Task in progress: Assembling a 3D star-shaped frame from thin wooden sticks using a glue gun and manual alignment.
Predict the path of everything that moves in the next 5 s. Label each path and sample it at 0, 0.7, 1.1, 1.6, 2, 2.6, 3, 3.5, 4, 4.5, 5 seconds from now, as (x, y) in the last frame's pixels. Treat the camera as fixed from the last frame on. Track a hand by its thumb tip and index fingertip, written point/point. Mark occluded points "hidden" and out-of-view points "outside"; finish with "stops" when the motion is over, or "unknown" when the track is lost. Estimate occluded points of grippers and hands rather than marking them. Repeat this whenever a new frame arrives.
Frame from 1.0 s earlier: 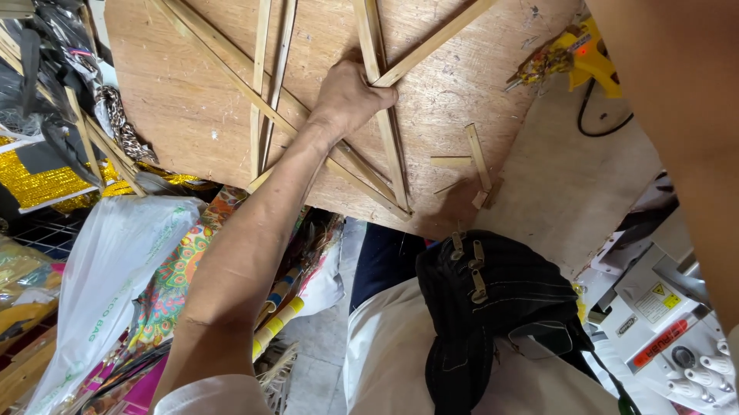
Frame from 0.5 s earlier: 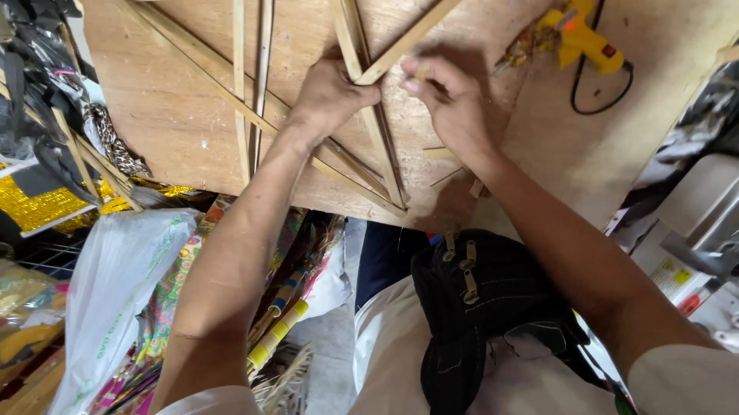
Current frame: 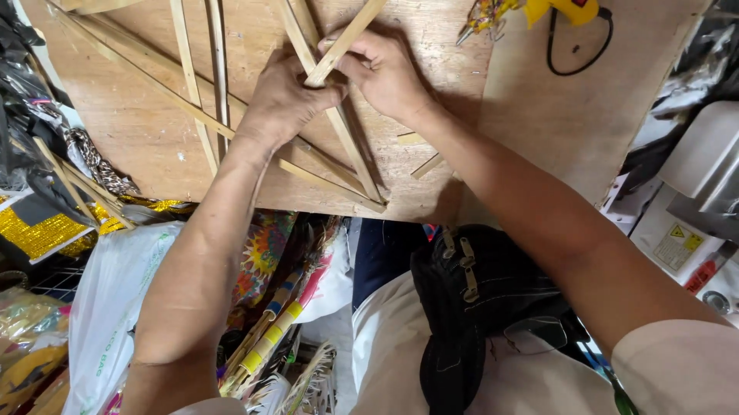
wooden star frame: (256, 63) (258, 67) (257, 66) (255, 60) (255, 61) (272, 69) (269, 67) (262, 64) (263, 75) stops
left hand: (349, 97)/(340, 72) (341, 85)/(322, 63) (338, 89)/(326, 76) (344, 82)/(332, 104) (326, 57)/(305, 104) (325, 49)/(333, 101) (328, 55)/(336, 104) (323, 54)/(331, 104) (300, 56)/(321, 76) (308, 59)/(322, 111) (342, 79)/(305, 75)
right hand: (334, 58)/(321, 45) (331, 73)/(311, 62) (333, 65)/(316, 62) (338, 71)/(319, 57) (344, 74)/(336, 69) (339, 73)/(327, 74) (332, 78)/(335, 65) (334, 82)/(327, 58) (313, 115)/(327, 75) (317, 103)/(334, 75) (332, 81)/(327, 71)

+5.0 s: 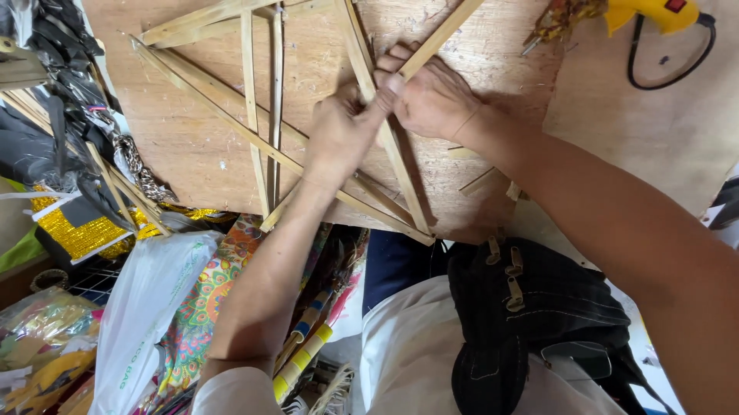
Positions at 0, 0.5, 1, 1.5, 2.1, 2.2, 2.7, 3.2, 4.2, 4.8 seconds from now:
wooden star frame: (314, 86) (316, 92) (313, 99) (309, 102) (322, 85) (315, 90) (321, 80) (328, 89) (336, 78) (314, 79)
left hand: (399, 89)/(356, 86) (389, 104)/(362, 100) (394, 113)/(371, 92) (387, 127)/(371, 108) (200, 149)/(201, 146) (222, 152)/(220, 151) (301, 132)/(281, 130) (313, 151)/(305, 156) (319, 155)/(318, 144) (303, 146)/(301, 145)
right hand: (381, 93)/(377, 83) (383, 99)/(378, 91) (394, 98)/(390, 93) (380, 92)/(392, 96) (383, 98)/(395, 104) (385, 97)/(395, 100) (389, 71)/(399, 79) (347, 24)/(394, 31) (363, 31)/(388, 77) (333, 54)/(355, 49)

